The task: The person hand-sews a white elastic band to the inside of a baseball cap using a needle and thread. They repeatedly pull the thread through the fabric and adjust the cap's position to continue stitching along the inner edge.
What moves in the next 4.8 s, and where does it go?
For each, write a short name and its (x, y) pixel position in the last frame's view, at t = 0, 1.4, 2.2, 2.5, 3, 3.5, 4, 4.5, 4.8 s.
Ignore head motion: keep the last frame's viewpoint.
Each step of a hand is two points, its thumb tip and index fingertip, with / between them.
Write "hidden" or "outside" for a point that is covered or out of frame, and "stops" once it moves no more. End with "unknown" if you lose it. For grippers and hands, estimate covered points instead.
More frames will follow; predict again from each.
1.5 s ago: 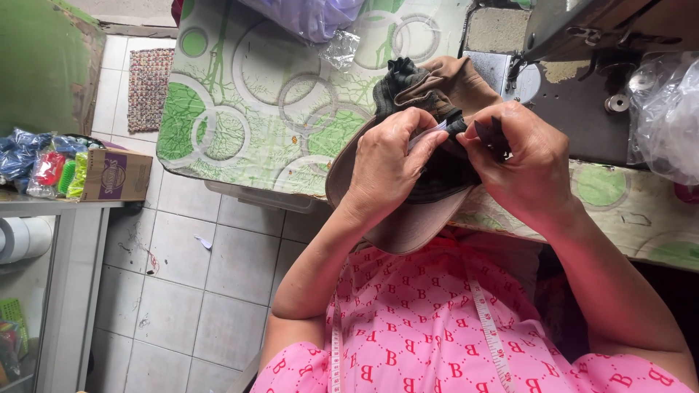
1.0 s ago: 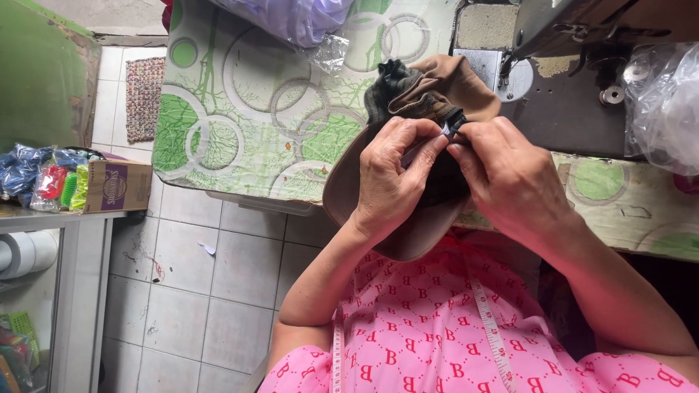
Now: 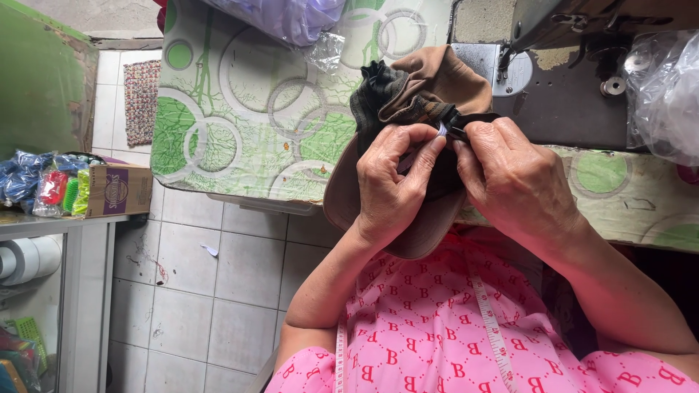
brown and camouflage baseball cap: (415, 151) (418, 164) (400, 206) (384, 233) (389, 261) (403, 260) (398, 258) (377, 255) (382, 256)
small black thread snips: (461, 133) (496, 129) (504, 138) (464, 192) (456, 230) (457, 257) (445, 252) (427, 254) (431, 260)
left hand: (438, 140)/(436, 140) (399, 125)/(408, 113) (379, 147)/(384, 139) (339, 201)/(343, 204) (380, 270)/(371, 262) (393, 255)/(384, 245) (396, 229)/(355, 218) (400, 275)/(384, 267) (392, 261)/(383, 269)
right hand: (461, 139)/(472, 153) (478, 130)/(476, 127) (471, 151)/(471, 138) (439, 205)/(440, 199) (425, 243)/(426, 233) (427, 270)/(419, 258) (418, 255)/(416, 253) (402, 252)/(406, 254) (398, 260)/(405, 255)

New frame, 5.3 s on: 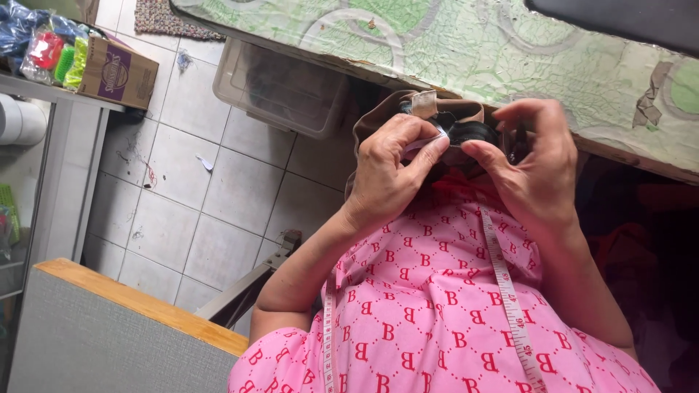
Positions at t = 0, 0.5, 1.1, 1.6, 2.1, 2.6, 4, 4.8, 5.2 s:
brown and camouflage baseball cap: (426, 136) (436, 134) (434, 134) (433, 133) (436, 132) (445, 135) (427, 134) (436, 134) (439, 134)
small black thread snips: (516, 142) (471, 156) (472, 157) (473, 152) (502, 156) (507, 147) (468, 139) (472, 135) (468, 138)
left hand: (446, 140)/(441, 145) (448, 149)/(447, 149) (450, 151)/(449, 148) (455, 157)/(456, 152) (452, 152)/(449, 155) (433, 139)/(423, 146) (441, 124)/(437, 133) (451, 134)/(445, 135) (448, 135)/(445, 130)
right hand: (467, 142)/(503, 115) (467, 161)/(473, 158) (475, 159)/(481, 163) (474, 157)/(480, 152) (468, 154)/(491, 124) (481, 141)/(484, 133) (461, 143)/(472, 137) (473, 141)/(479, 138) (469, 146)/(474, 148)

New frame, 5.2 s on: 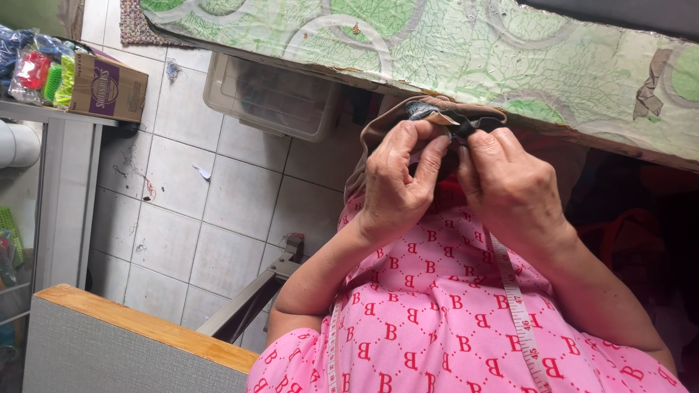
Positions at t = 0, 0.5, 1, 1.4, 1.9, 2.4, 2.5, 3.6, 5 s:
brown and camouflage baseball cap: (431, 140) (441, 140) (422, 147) (420, 148) (427, 144) (430, 141) (431, 142) (439, 141) (457, 161)
small black thread snips: (462, 141) (532, 112) (478, 141) (476, 141) (524, 134) (463, 129) (459, 131) (466, 128) (505, 151)
left hand: (441, 141)/(438, 136) (409, 151)/(406, 159) (426, 141)/(413, 142) (425, 137)/(421, 133) (435, 123)/(423, 135) (435, 125)/(427, 135) (436, 126)/(429, 135) (446, 129)/(440, 139) (459, 144)/(459, 144)
right hand: (464, 149)/(469, 151) (487, 111)/(500, 104) (442, 145)/(441, 138) (439, 133)/(444, 134) (465, 132)/(505, 110) (459, 146)/(471, 131) (459, 142)/(472, 140) (466, 136)/(477, 146) (466, 161)/(471, 155)

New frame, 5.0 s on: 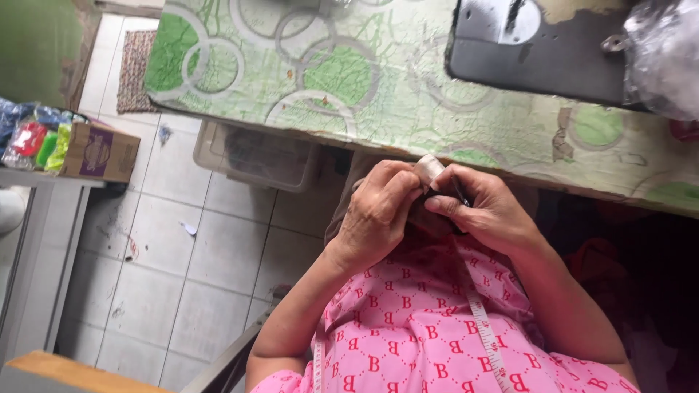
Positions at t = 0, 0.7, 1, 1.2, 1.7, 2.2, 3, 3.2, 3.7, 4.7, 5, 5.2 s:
brown and camouflage baseball cap: (421, 202) (439, 210) (432, 210) (429, 202) (423, 202) (429, 203) stops
small black thread snips: (461, 192) (472, 203) (470, 198) (502, 202) (446, 199) (446, 197) (453, 189) (468, 187) (476, 178) (453, 193) (448, 191) (445, 189)
left hand: (419, 188)/(419, 188) (429, 204)/(431, 203) (429, 193)/(426, 191) (424, 186)/(420, 189) (424, 192)/(420, 190) (427, 192)/(424, 189) (426, 188)/(423, 188) (435, 190)/(433, 187) (438, 193)/(425, 187) (432, 186)/(427, 187) stops
right hand: (429, 202)/(433, 197) (455, 209)/(451, 189) (450, 210)/(443, 190) (462, 203)/(482, 168) (443, 208)/(448, 202) (445, 207)/(456, 206) (445, 203)/(449, 184) (437, 201)/(451, 187) (447, 190)/(457, 193) (452, 205)/(463, 199) (449, 203)/(461, 199) (449, 200)/(462, 202)

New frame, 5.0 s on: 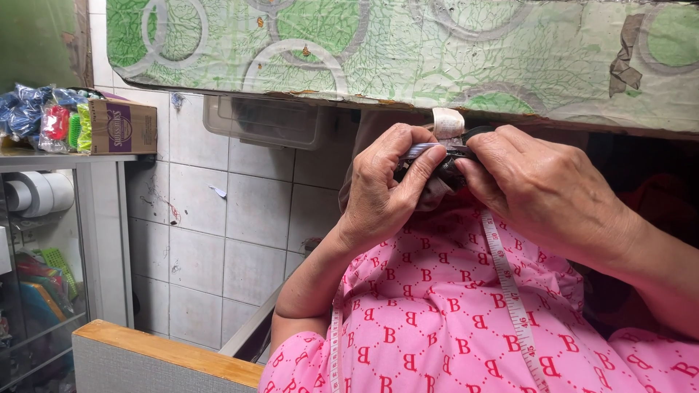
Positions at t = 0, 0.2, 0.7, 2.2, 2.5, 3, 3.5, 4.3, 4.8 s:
brown and camouflage baseball cap: (437, 175) (437, 173) (437, 170) (439, 169) (424, 163) (396, 176) (422, 173) (434, 167) (437, 168)
small black thread snips: (461, 152) (459, 149) (470, 144) (479, 150) (488, 129) (445, 173) (493, 124) (462, 148) (458, 152)
left hand: (438, 149)/(434, 151) (436, 150)/(432, 151) (429, 139)/(424, 140) (435, 159)/(433, 150) (387, 161)/(387, 168) (380, 168)/(361, 165) (398, 157)/(399, 160) (434, 149)/(427, 151) (435, 150)/(429, 152)
right hand: (462, 168)/(478, 160) (463, 163)/(480, 163) (468, 162)/(482, 153) (449, 168)/(472, 159) (450, 143)/(462, 145) (401, 166)/(406, 155) (445, 146)/(447, 130) (461, 167)/(482, 155) (459, 165)/(479, 159)

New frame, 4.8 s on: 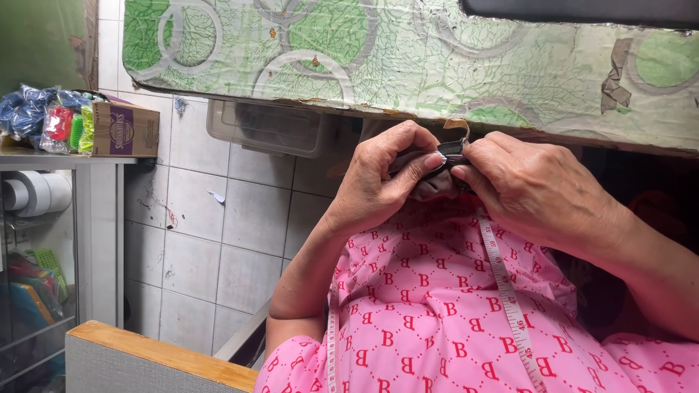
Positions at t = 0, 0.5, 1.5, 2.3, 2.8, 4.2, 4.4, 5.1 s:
brown and camouflage baseball cap: (439, 175) (442, 177) (444, 178) (439, 177) (413, 175) (434, 176) stops
small black thread snips: (459, 160) (461, 164) (464, 162) (461, 163) (460, 181) (491, 173) (472, 174) (468, 179)
left hand: (438, 157)/(432, 159) (440, 159)/(437, 160) (441, 154)/(439, 157) (443, 164)/(445, 158) (424, 187)/(403, 191) (453, 177)/(454, 171) (443, 172)/(437, 172) (446, 175)/(438, 174)
right hand: (459, 174)/(478, 168) (464, 177)/(489, 178) (467, 181)/(494, 173) (467, 176)/(500, 175) (431, 190)/(434, 174) (489, 185)/(495, 162) (472, 195)/(479, 178) (476, 188)/(500, 187)

